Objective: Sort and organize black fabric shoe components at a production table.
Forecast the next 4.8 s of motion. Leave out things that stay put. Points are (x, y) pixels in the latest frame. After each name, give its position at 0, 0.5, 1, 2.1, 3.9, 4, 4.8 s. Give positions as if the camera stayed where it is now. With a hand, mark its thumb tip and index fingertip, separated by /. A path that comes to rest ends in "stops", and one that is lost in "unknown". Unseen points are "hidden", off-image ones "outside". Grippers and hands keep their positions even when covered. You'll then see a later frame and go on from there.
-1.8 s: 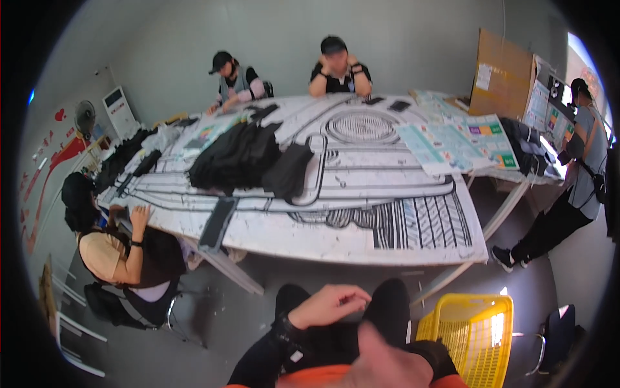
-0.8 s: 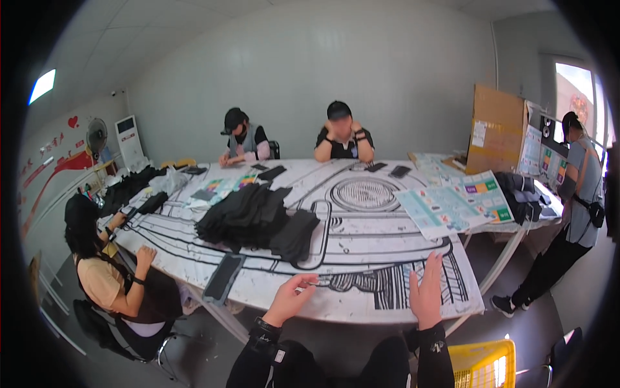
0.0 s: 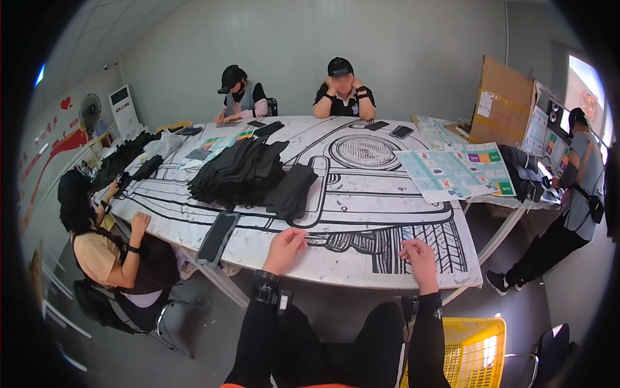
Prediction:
left hand: (303, 234)/(307, 237) (301, 235)/(307, 236) (294, 234)/(300, 234) (294, 230)/(300, 229) (352, 262)/(376, 278) (361, 264)/(376, 278) (210, 285)/(176, 237)
right hand: (408, 245)/(402, 245) (406, 246)/(402, 246) (364, 329)/(375, 302) (392, 355)/(391, 255) (379, 262)/(364, 309) (369, 262)/(354, 305) (396, 249)/(391, 250)

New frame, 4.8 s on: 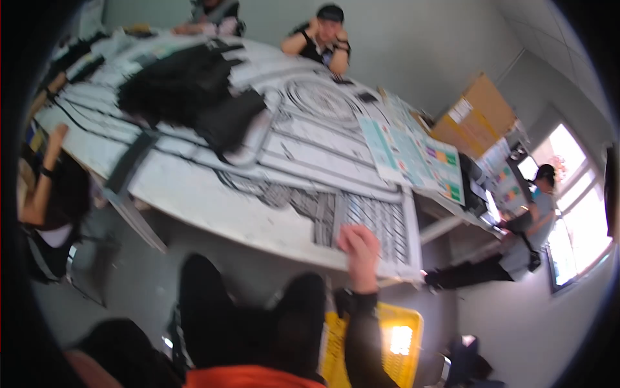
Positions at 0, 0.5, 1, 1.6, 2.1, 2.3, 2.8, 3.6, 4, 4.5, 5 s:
right hand: (348, 231)/(342, 230) (354, 246)/(349, 243) (342, 240)/(336, 237) (345, 236)/(339, 234) (343, 243)/(336, 238) stops

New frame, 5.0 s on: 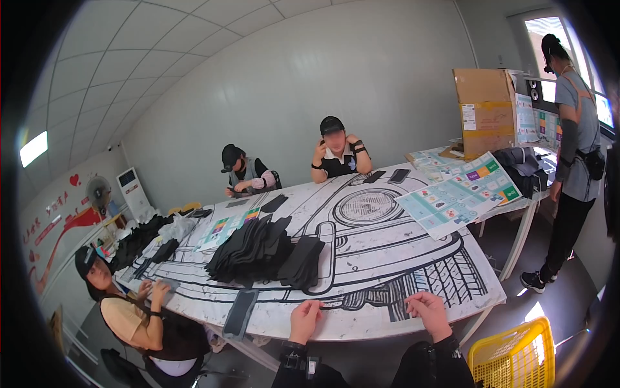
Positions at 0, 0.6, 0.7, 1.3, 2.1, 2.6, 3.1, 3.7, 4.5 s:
left hand: (317, 302)/(323, 305) (318, 301)/(323, 304) (318, 301)/(324, 305) (318, 302)/(323, 305) (318, 301)/(324, 305) (318, 302)/(324, 304) (318, 302)/(324, 305) (318, 301)/(324, 304) (362, 334)/(385, 336)
right hand: (412, 302)/(406, 301) (417, 301)/(417, 287) (416, 301)/(423, 277) (416, 304)/(426, 270) (415, 304)/(419, 278) (413, 303)/(410, 290) (412, 302)/(408, 297) (420, 298)/(412, 298) (378, 334)/(407, 295)

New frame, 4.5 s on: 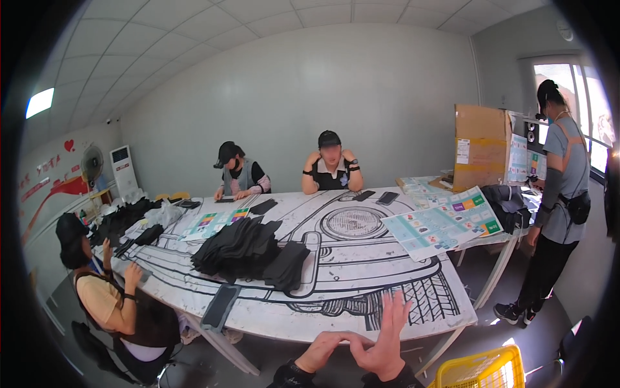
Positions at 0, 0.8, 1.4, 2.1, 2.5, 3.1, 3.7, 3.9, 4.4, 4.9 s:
left hand: (339, 336)/(360, 341) (293, 303)/(300, 312) (302, 311)/(342, 321) (310, 305)/(313, 312) (299, 304)/(303, 312) stops
right hand: (355, 336)/(385, 302) (377, 312)/(372, 315) (400, 314)/(372, 337) (376, 312)/(380, 322) (386, 309)/(384, 321) (384, 309)/(383, 320) (384, 310)/(383, 321) (384, 310)/(383, 322) (384, 310)/(383, 322) (387, 308)/(382, 315)

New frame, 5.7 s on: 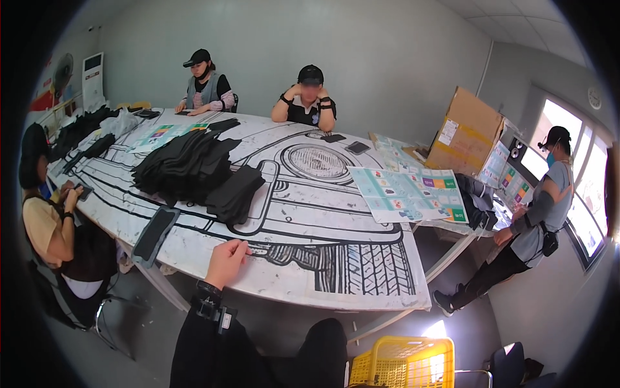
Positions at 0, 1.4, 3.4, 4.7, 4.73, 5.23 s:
left hand: (246, 244)/(248, 254) (246, 245)/(249, 255) (259, 245)/(260, 254) (250, 244)/(252, 253) (249, 244)/(252, 253) (242, 244)/(246, 254)

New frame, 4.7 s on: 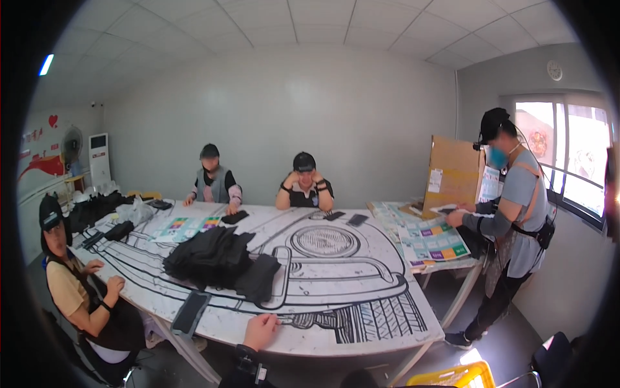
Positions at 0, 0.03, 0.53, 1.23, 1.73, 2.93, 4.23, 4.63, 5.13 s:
right hand: outside outside (362, 330)/(362, 331) (367, 326)/(365, 328) (369, 325)/(368, 328) (368, 327)/(366, 328) (480, 258)/(470, 257) (466, 255)/(474, 258) (459, 264)/(464, 263)

